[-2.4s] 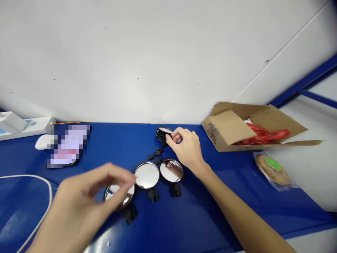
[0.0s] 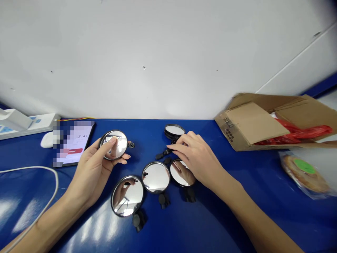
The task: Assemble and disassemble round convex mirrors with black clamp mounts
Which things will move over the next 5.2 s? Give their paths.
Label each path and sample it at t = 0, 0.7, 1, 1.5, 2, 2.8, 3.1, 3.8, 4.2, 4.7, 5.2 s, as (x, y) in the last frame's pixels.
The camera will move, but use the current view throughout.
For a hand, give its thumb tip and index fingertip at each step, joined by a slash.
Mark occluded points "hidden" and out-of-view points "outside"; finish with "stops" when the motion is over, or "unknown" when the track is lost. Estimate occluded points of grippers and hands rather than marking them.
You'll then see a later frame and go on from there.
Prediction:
round convex mirror: (114, 145) (131, 159) (138, 171) (145, 197) (145, 200) (132, 172) (132, 172) (134, 176) (135, 174) (136, 174) (140, 164)
black clamp mount: (168, 150) (170, 147) (162, 158) (163, 155) (164, 159) (163, 163) (164, 166) (163, 170) (162, 170) (160, 174) (164, 170)
left hand: (124, 138)/(120, 142) (145, 160)/(136, 158) (152, 174)/(146, 170) (143, 194)/(157, 190) (141, 197)/(157, 199) (141, 172)/(140, 169) (142, 171)/(138, 170) (144, 176)/(138, 180) (148, 172)/(142, 172) (149, 167)/(142, 165) (148, 185)/(142, 142)
right hand: (178, 152)/(168, 149) (172, 149)/(167, 147) (161, 162)/(161, 157) (163, 159)/(160, 153) (162, 164)/(159, 160) (162, 166)/(158, 163) (161, 169)/(157, 166) (157, 177)/(154, 172) (156, 177)/(153, 171) (157, 177)/(155, 171) (159, 173)/(161, 168)

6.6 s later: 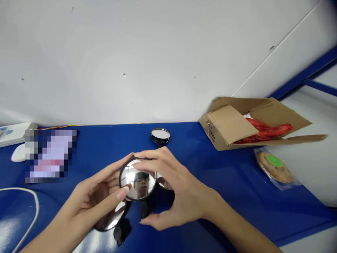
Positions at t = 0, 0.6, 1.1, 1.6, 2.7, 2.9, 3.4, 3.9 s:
round convex mirror: (138, 179) (169, 171) (167, 171) (161, 173) stops
round convex mirror: (161, 134) (161, 134) (161, 134) (161, 134) (155, 132) (125, 147) (106, 162) (106, 167)
black clamp mount: (144, 209) (178, 194) (176, 195) stops
black clamp mount: (148, 159) (148, 159) (148, 159) (148, 159) (148, 159) (147, 159) (146, 160) (160, 139)
left hand: (128, 183)/(130, 156) (118, 168)/(119, 158) (117, 166)/(120, 160) (118, 164)/(121, 160) (113, 165)/(117, 156) (97, 157)/(122, 149) (118, 159)/(119, 161) (119, 160)/(117, 157)
right hand: (144, 221)/(134, 166) (178, 211)/(168, 171) (175, 211)/(166, 168) (178, 160)/(173, 156) (160, 136)/(158, 134) (142, 153)/(143, 154) (152, 155)/(150, 156) (162, 141)/(151, 135)

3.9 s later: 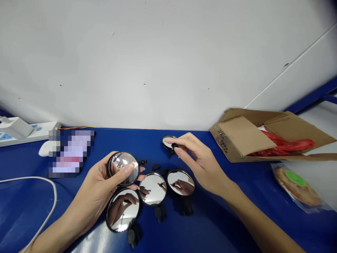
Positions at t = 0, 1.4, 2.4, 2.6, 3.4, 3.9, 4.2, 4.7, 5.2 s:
round convex mirror: (124, 169) (133, 186) (149, 185) (149, 186) (155, 186) stops
round convex mirror: (169, 141) (169, 141) (169, 141) (169, 141) (169, 141) (169, 141) (169, 141) (171, 140) (140, 171)
black clamp mount: (174, 146) (161, 183) (164, 205) (163, 206) hidden hidden (161, 211) stops
left hand: (137, 162)/(133, 159) (151, 188)/(146, 180) (149, 208)/(145, 158) (152, 207)/(147, 159) (148, 207)/(145, 163) (149, 209)/(148, 168) (148, 207)/(148, 168) (140, 193)/(142, 166) (133, 171)/(138, 154)
right hand: (177, 148)/(166, 142) (155, 191)/(155, 183) (161, 204)/(161, 206) (160, 204)/(161, 208) (154, 211)/(165, 224) (162, 202)/(165, 206) (177, 153)/(171, 150) (176, 152)/(172, 151) (163, 189)/(153, 193)

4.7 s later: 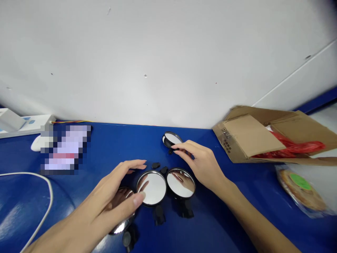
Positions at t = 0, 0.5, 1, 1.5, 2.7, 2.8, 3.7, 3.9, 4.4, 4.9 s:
round convex mirror: (173, 139) (136, 177) (121, 179) (115, 173) (128, 174) (129, 175) (131, 186) (132, 185) (133, 191) (136, 194)
black clamp mount: (164, 171) (164, 171) (164, 171) (164, 171) (173, 158) (172, 159) (162, 177) (165, 177) (164, 180) (163, 183)
left hand: (137, 194)/(140, 164) (130, 171)/(137, 152) (125, 155)/(122, 152) (120, 156)/(118, 153) (137, 169)/(134, 160) (139, 172)/(137, 166) (143, 185)/(149, 181) (141, 185)/(145, 180) (140, 189)/(145, 182) (139, 192)/(148, 186)
right hand: (177, 150)/(172, 149) (162, 192)/(152, 195) (176, 160)/(165, 159) (179, 162)/(163, 159) (176, 159)/(174, 159) (175, 162)/(174, 161) (167, 178)/(161, 175) (167, 181)/(166, 176) (165, 182)/(162, 176) (165, 186)/(161, 182)

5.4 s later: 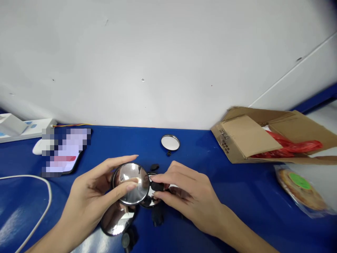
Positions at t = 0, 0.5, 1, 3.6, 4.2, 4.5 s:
round convex mirror: (131, 183) (131, 184) (137, 176) hidden (116, 210) (116, 210)
black clamp mount: (157, 186) (157, 187) (157, 190) (124, 242) stops
left hand: (140, 178)/(134, 158) (138, 177)/(136, 156) (142, 190)/(140, 157) unknown
right hand: (155, 191)/(150, 180) (157, 192)/(149, 182) (157, 191)/(153, 184) (174, 159)/(169, 162) (178, 154)/(170, 154) (181, 154)/(182, 154)

